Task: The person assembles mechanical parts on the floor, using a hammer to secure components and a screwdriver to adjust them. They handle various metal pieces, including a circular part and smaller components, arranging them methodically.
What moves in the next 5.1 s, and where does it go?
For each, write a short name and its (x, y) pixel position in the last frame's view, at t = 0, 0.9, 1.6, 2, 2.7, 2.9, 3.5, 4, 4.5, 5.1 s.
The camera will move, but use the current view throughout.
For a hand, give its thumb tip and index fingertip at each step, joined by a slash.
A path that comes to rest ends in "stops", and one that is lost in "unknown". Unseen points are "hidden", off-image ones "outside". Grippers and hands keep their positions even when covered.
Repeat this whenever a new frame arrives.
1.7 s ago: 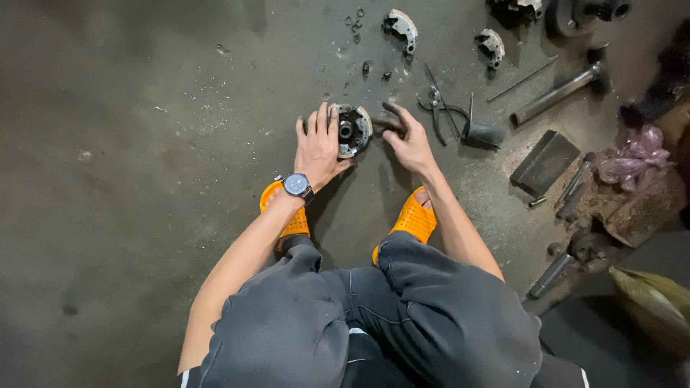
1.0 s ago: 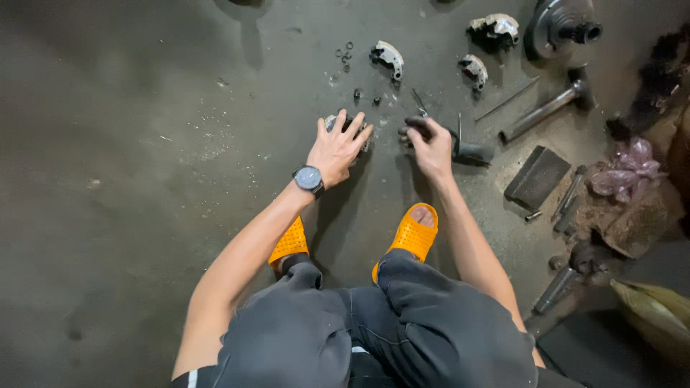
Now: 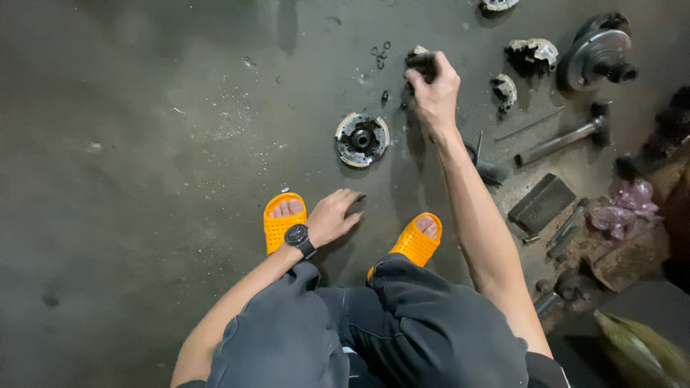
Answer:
left hand: (360, 214)/(360, 197) (358, 212)/(360, 201) (358, 209)/(359, 194) (359, 215)/(356, 205) (358, 211)/(357, 201) (361, 200)/(361, 189) (377, 152)/(372, 155) (376, 154)/(372, 158) (375, 151)/(374, 153) (337, 187)/(326, 192)
right hand: (408, 74)/(410, 68) (364, 121)/(371, 110) (393, 52)/(399, 45) (382, 160)/(385, 159) (379, 160)/(377, 153) (385, 159)/(381, 147) (384, 154)/(385, 158) (381, 156)/(386, 161) (395, 135)/(397, 136) (377, 55)/(384, 48)

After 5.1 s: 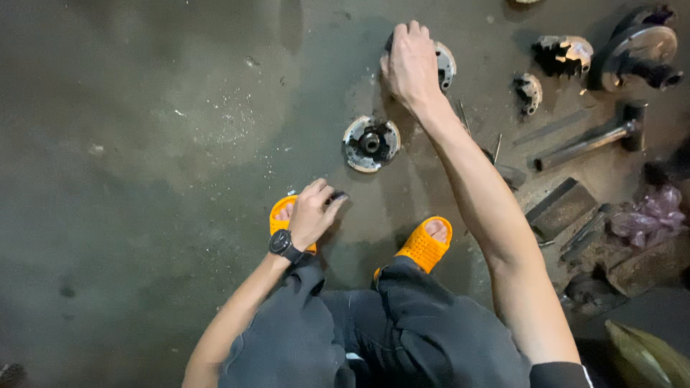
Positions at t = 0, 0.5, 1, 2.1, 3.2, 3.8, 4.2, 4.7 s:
metal pliers: (463, 146) (463, 146) (463, 146) (532, 148) (392, 169) (388, 168) (397, 169) (405, 167)
left hand: (344, 196)/(333, 202) (336, 189)/(331, 192) (369, 93)/(359, 91) (360, 134)/(360, 128) (383, 155)/(381, 153) (384, 163)/(378, 165) (383, 162)/(382, 162) (391, 174)/(391, 165)
right hand: (390, 54)/(399, 47) (352, 153)/(356, 158) (354, 158)/(363, 160) (514, 136)/(536, 140) (389, 171)/(390, 190) (394, 172)/(392, 195) (397, 167)/(395, 185) (386, 175)/(393, 182)

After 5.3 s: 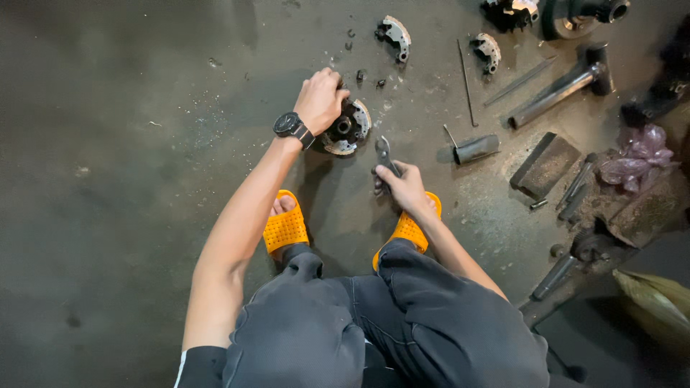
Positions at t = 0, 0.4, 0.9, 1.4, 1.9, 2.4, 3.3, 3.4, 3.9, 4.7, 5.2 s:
metal pliers: (386, 161) (375, 162) (366, 125) (361, 112) (360, 108) (362, 110) (375, 94) (403, 122) (396, 170) (354, 124) (361, 129)
small dark circlip: (350, 32) (350, 32) (350, 32) (350, 32) (350, 32) (350, 32) (350, 32) (350, 32) (346, 58) (338, 108) (341, 109)
left hand: (345, 89)/(333, 96) (345, 95)/(333, 100) (339, 106)/(338, 98) (337, 108)/(339, 96) (336, 105)/(336, 95) (339, 107)/(339, 98) (343, 143)/(327, 87) (336, 88)/(326, 56) (357, 38)/(351, 28) (338, 111)/(335, 109) (345, 119)/(344, 122)
right hand: (377, 168)/(377, 175) (373, 165)/(372, 181) (355, 112)/(360, 128) (352, 104)/(361, 122) (351, 97)/(361, 118) (358, 101)/(369, 121) (376, 104)/(376, 116) (386, 132)/(389, 140) (389, 174)/(392, 186) (352, 133)/(362, 151) (364, 133)/(370, 156)

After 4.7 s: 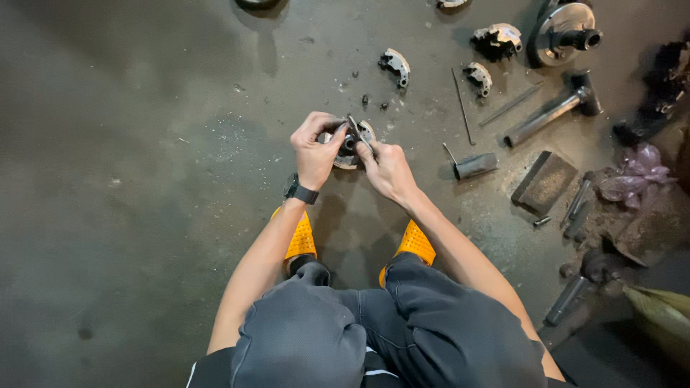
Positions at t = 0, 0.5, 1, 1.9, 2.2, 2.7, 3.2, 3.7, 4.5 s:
metal pliers: (361, 138) (367, 142) (375, 166) (408, 174) (396, 163) (379, 143) stops
left hand: (346, 124)/(344, 122) (353, 131)/(352, 133) (341, 137)/(338, 134) (359, 125)/(348, 127) (359, 128)/(351, 127) (356, 134)/(356, 123) (359, 124)/(356, 124) (356, 131)/(356, 122) (355, 131)/(355, 122)
right hand: (359, 145)/(368, 162) (370, 144)/(376, 167) (363, 161)/(356, 172) (396, 178)/(392, 189) (392, 166)/(389, 183) (380, 135)/(384, 147) (377, 133)/(382, 146) stops

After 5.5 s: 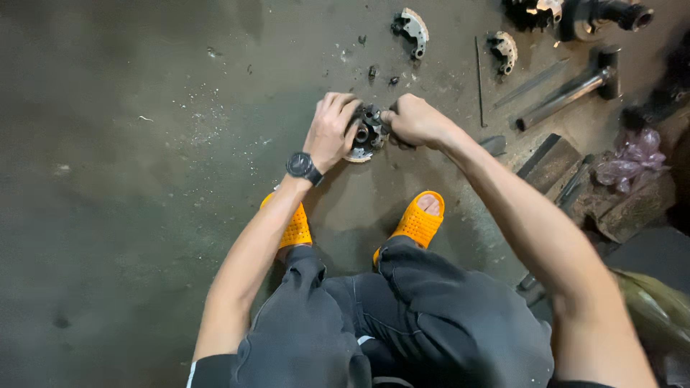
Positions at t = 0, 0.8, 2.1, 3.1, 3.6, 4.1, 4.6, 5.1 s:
metal pliers: (387, 125) (439, 118) (364, 138) (387, 152) (412, 120) (415, 138) (402, 183) (412, 157)
small dark circlip: (362, 40) (362, 40) (348, 113) hidden hidden hidden hidden hidden
left hand: (360, 123)/(359, 103) (354, 144)/(350, 98) (344, 116)/(341, 113) (353, 127)/(353, 126) (340, 165)/(338, 165) (355, 159)/(353, 161) (373, 102)/(368, 104) (373, 117)/(368, 108)
right hand: (382, 114)/(390, 137) (425, 126)/(424, 120) (364, 141)/(370, 161) (378, 158)/(376, 172) (409, 126)/(406, 139) (408, 146)/(411, 163) (401, 185)/(397, 196) (397, 165)/(402, 178)

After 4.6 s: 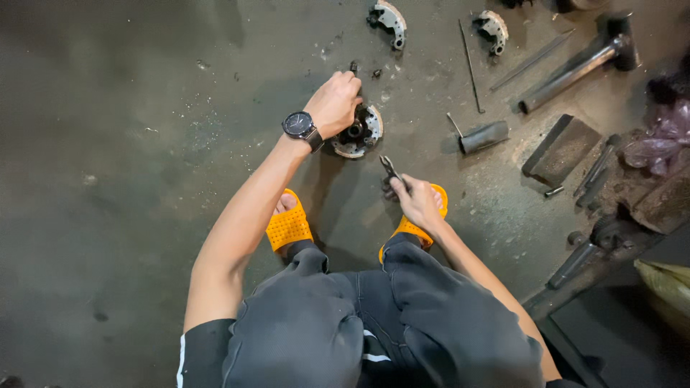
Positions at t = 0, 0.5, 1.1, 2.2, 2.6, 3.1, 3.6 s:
metal pliers: (395, 178) (395, 150) (375, 121) (379, 118) (389, 76) (371, 115) (467, 131)
left hand: (358, 99)/(353, 101) (358, 114)/(352, 105) (352, 110)/(353, 98) (353, 111)/(356, 101) (352, 163)/(336, 107) (354, 168)/(338, 107) (356, 81)/(351, 55)
right hand: (392, 180)/(391, 191) (380, 159)/(387, 171) (368, 111)/(373, 129) (368, 108)/(383, 132) (389, 83)/(387, 98) (374, 115)/(376, 123) (448, 137)/(446, 133)

